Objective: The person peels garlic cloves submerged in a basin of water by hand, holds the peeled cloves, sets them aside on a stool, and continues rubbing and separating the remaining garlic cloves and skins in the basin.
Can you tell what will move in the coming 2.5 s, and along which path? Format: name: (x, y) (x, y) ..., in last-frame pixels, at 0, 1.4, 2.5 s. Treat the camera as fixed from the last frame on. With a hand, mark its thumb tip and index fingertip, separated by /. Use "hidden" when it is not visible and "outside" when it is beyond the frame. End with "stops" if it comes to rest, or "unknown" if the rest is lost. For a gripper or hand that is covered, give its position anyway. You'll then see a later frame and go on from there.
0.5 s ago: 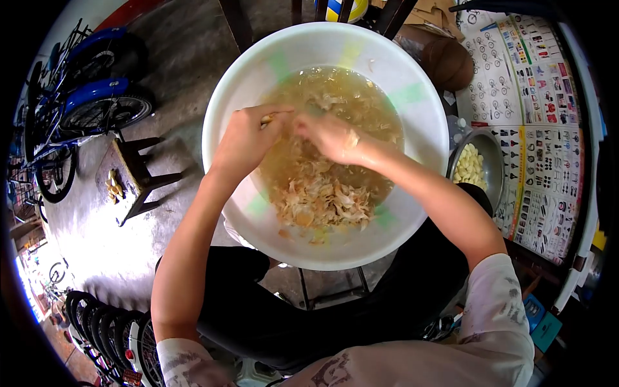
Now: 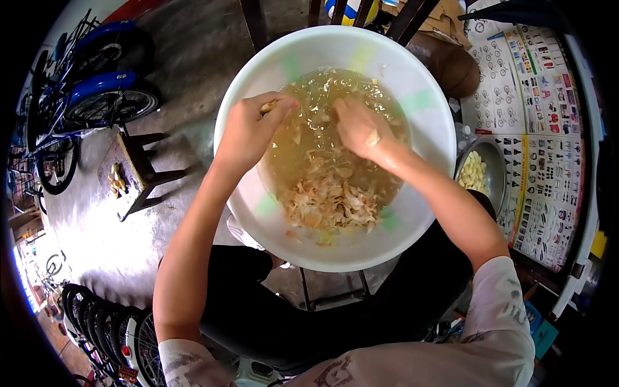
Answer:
clump of wet garlic skins: hidden (345, 128) (350, 150)
left hand: (289, 103)/(290, 108) (291, 108)/(294, 111) (315, 190)/(318, 185)
right hand: (338, 120)/(341, 108) (378, 113)/(363, 94) (353, 154)/(340, 146)

